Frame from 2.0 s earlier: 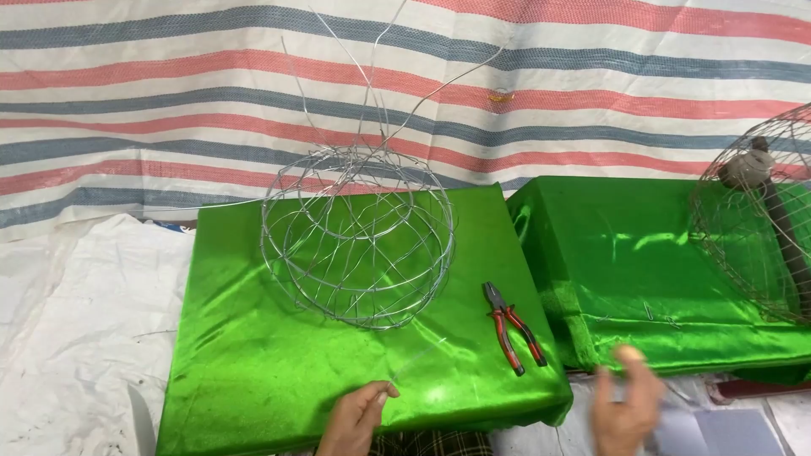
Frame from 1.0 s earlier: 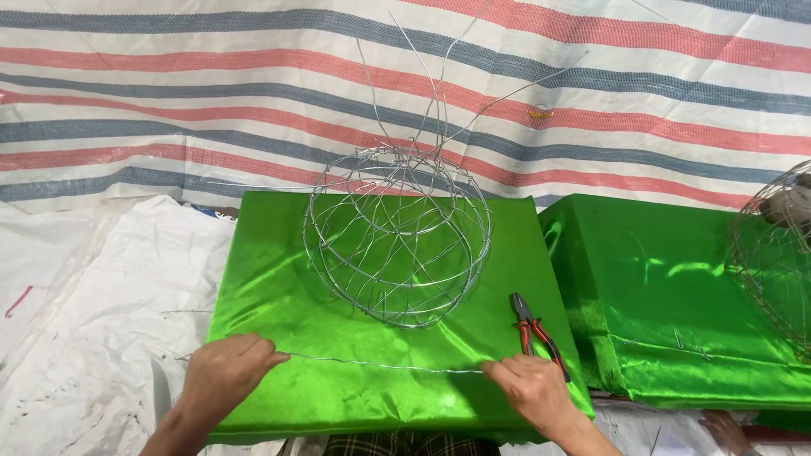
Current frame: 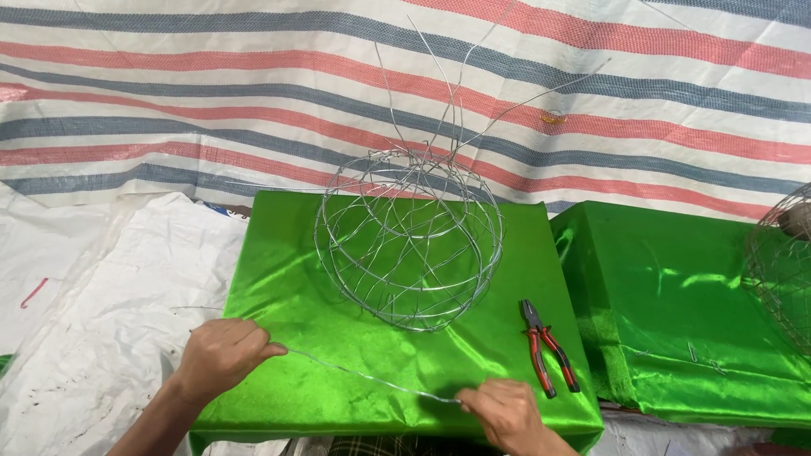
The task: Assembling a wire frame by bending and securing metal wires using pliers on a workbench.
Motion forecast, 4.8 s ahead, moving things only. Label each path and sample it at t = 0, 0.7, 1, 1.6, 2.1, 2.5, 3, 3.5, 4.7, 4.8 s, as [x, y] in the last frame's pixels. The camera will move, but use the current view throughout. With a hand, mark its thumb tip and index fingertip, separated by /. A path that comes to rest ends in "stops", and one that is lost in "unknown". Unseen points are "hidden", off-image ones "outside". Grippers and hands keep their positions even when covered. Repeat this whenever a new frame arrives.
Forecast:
long silver wire strand: [370, 377] [424, 348] [443, 332] [446, 328] [200, 378] [400, 364] [395, 373] [359, 387] [362, 352] [364, 347]
red-handled pliers: [542, 342] [542, 342] [542, 342] [542, 342] [542, 342] [541, 334] [543, 359] [481, 399] [462, 386] [456, 398]
left hand: [283, 351]/[253, 355] [340, 342]/[311, 350] [364, 331]/[340, 339] [323, 324]/[294, 291] [286, 374]/[316, 376] [396, 382]/[406, 372] [389, 384]/[394, 390] [363, 380]/[366, 375] [330, 331]/[355, 304] [312, 322]/[368, 291]
right hand: [469, 392]/[461, 402] [493, 357]/[493, 353] [516, 344]/[517, 338] [530, 365]/[527, 351] [522, 358]/[532, 346] [528, 356]/[545, 357] [551, 375]/[526, 353] [472, 447]/[460, 422] [490, 431]/[467, 396] [485, 430]/[460, 405]

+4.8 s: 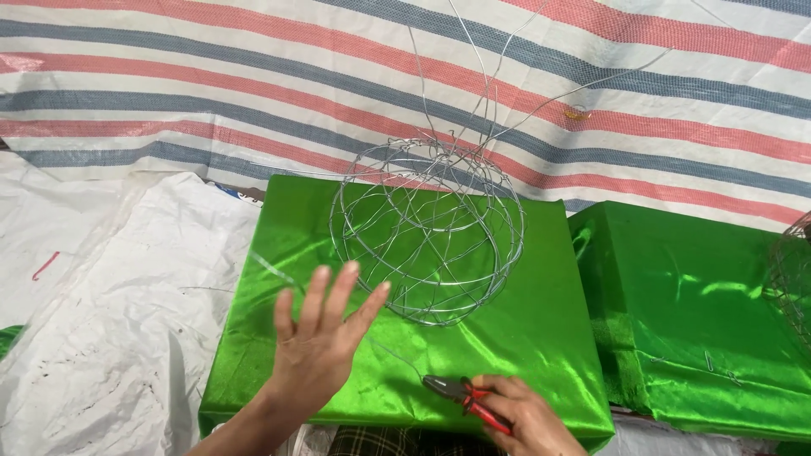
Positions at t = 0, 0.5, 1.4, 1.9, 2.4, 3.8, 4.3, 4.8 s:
long silver wire strand: [374, 339] [307, 257] [344, 183] [347, 180] [318, 225] [271, 355] [313, 198] [331, 221]
red-handled pliers: [469, 398] [444, 402] [437, 413] [428, 422] [422, 419] [407, 402] [407, 421] [411, 421]
left hand: [325, 313]/[385, 285] [374, 327]/[393, 332] [397, 339]/[415, 345] [390, 341]/[406, 348] [374, 337]/[391, 345] [355, 363]/[375, 362] [372, 346]/[394, 354] [383, 346]/[400, 355]
right hand: [493, 430]/[469, 404] [453, 435]/[441, 418] [443, 440]/[435, 417] [437, 448]/[428, 395] [435, 444]/[426, 393] [409, 438]/[394, 405] outside/[420, 418] outside/[406, 445]

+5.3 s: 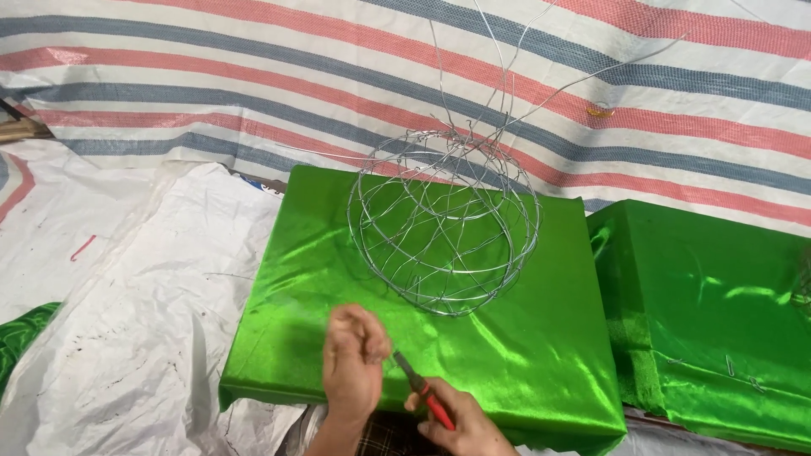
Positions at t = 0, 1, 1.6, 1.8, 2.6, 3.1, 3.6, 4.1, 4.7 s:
long silver wire strand: [291, 304] [313, 222] [306, 242] [303, 248] [474, 180] [249, 314] [206, 314] [231, 279] [283, 374]
red-handled pliers: [421, 386] [411, 405] [403, 405] [395, 393] [386, 399] [391, 391] [421, 385] [446, 397] [449, 382]
left hand: [354, 322]/[367, 320] [376, 338]/[394, 349] [400, 332]/[412, 340] [361, 325]/[378, 329] [392, 327]/[405, 331] [323, 343]/[345, 343] [335, 341]/[349, 320] [362, 355]/[396, 348] [369, 336]/[380, 340]
right hand: [420, 429]/[409, 402] [408, 437]/[399, 415] [388, 437]/[393, 420] [384, 430]/[388, 414] [367, 421]/[371, 409] [379, 425]/[374, 411] [410, 422]/[406, 400] [448, 452]/[428, 425] [453, 438]/[440, 391]

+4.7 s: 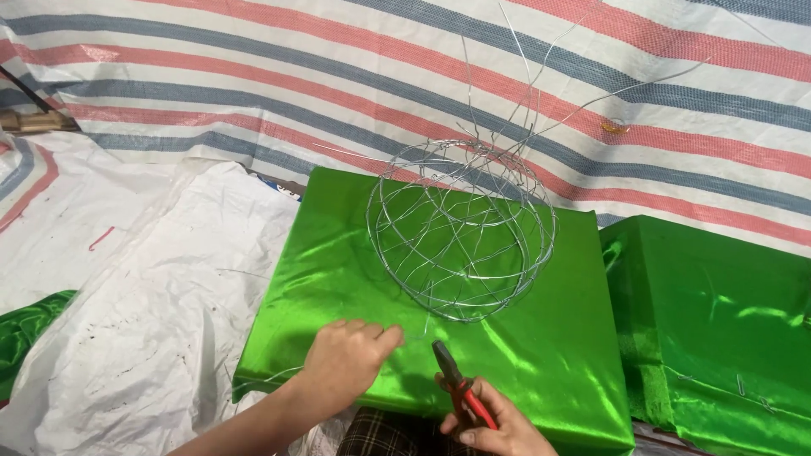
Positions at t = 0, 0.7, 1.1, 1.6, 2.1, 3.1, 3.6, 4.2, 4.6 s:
long silver wire strand: [298, 370] [427, 374] [431, 381] [435, 390] [437, 390] [438, 390] [441, 398] [450, 398] [447, 380]
red-handled pliers: [460, 386] [464, 399] [471, 405] [479, 412] [483, 413] [476, 419] [478, 424] [486, 422] [486, 401]
left hand: [383, 337]/[393, 341] [426, 379]/[427, 398] [430, 386]/[430, 407] [433, 393]/[433, 413] [432, 395]/[442, 411] [447, 397]/[429, 420] [447, 404]/[433, 425] [452, 405]/[448, 428] [447, 386]/[453, 411]
right hand: [463, 442]/[450, 395] [460, 443]/[465, 416] [473, 446]/[478, 428] outside/[479, 449] [486, 453]/[461, 428] [475, 455]/[463, 417] [480, 450]/[479, 436] [500, 444]/[489, 409] [500, 428]/[496, 388]

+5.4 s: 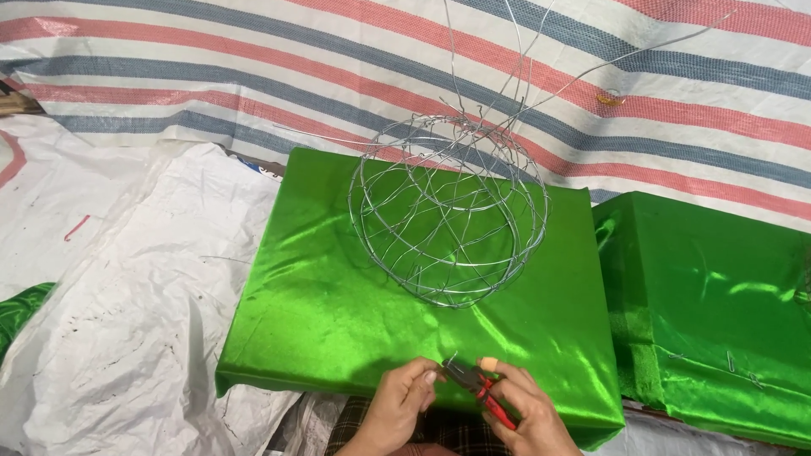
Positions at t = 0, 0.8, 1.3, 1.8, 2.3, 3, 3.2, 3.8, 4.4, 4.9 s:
long silver wire strand: [438, 367] [455, 376] [448, 364] [447, 380] [433, 389] [438, 406] [437, 409] [431, 392] [419, 374] [431, 389]
red-handled pliers: [480, 388] [489, 398] [486, 385] [486, 400] [506, 377] [512, 390] [512, 391] [505, 381] [493, 389] [498, 382]
left hand: [434, 373]/[445, 385] [468, 388]/[448, 403] [462, 375]/[454, 391] [460, 397]/[458, 403] [424, 398]/[436, 406] [431, 417]/[437, 434] [433, 419]/[440, 436] [422, 401]/[434, 413] [403, 387]/[410, 375] [425, 408]/[425, 390]
right hand: [486, 418]/[487, 409] [503, 431]/[482, 392] [498, 403]/[488, 368] [490, 435]/[476, 389] [503, 416]/[488, 390] [505, 423]/[498, 383] [510, 417]/[503, 386] [508, 420]/[507, 364] [498, 442]/[491, 410] [497, 424]/[495, 407]

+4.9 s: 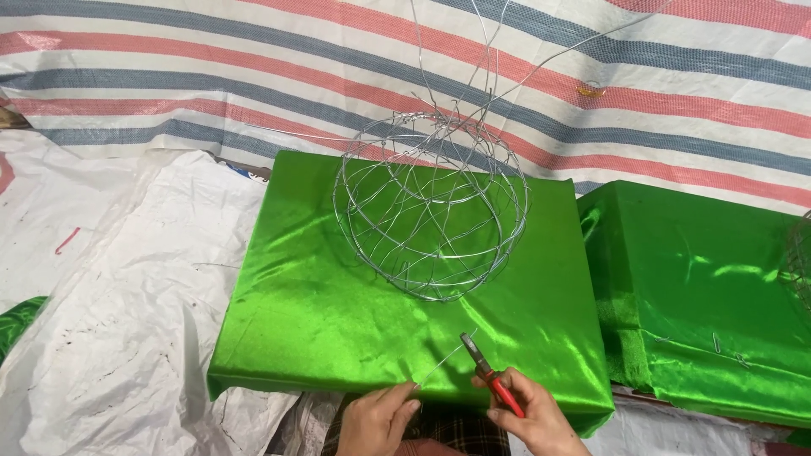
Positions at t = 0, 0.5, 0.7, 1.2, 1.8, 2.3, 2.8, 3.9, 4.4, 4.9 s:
long silver wire strand: [419, 383] [427, 386] [422, 384] [421, 379] [400, 374] [372, 353] [359, 328] [346, 334] stops
red-handled pliers: [488, 374] [492, 374] [486, 369] [498, 366] [517, 356] [537, 312] [524, 293] [536, 306] stops
left hand: [416, 402]/[416, 384] [426, 393]/[426, 417] [421, 388]/[422, 410] [418, 385]/[419, 410] [384, 383]/[395, 388] [365, 360]/[372, 354] [401, 337]/[411, 331] [426, 289]/[428, 301] [428, 281]/[430, 295] [429, 281]/[430, 297]
right hand: [488, 415]/[486, 399] [513, 399]/[500, 395] [507, 391]/[498, 383] [502, 413]/[493, 393] [518, 398]/[516, 387] [526, 338]/[534, 329] [514, 315]/[533, 303] [449, 306]/[448, 299] [449, 301]/[453, 299] [487, 288]/[488, 292]

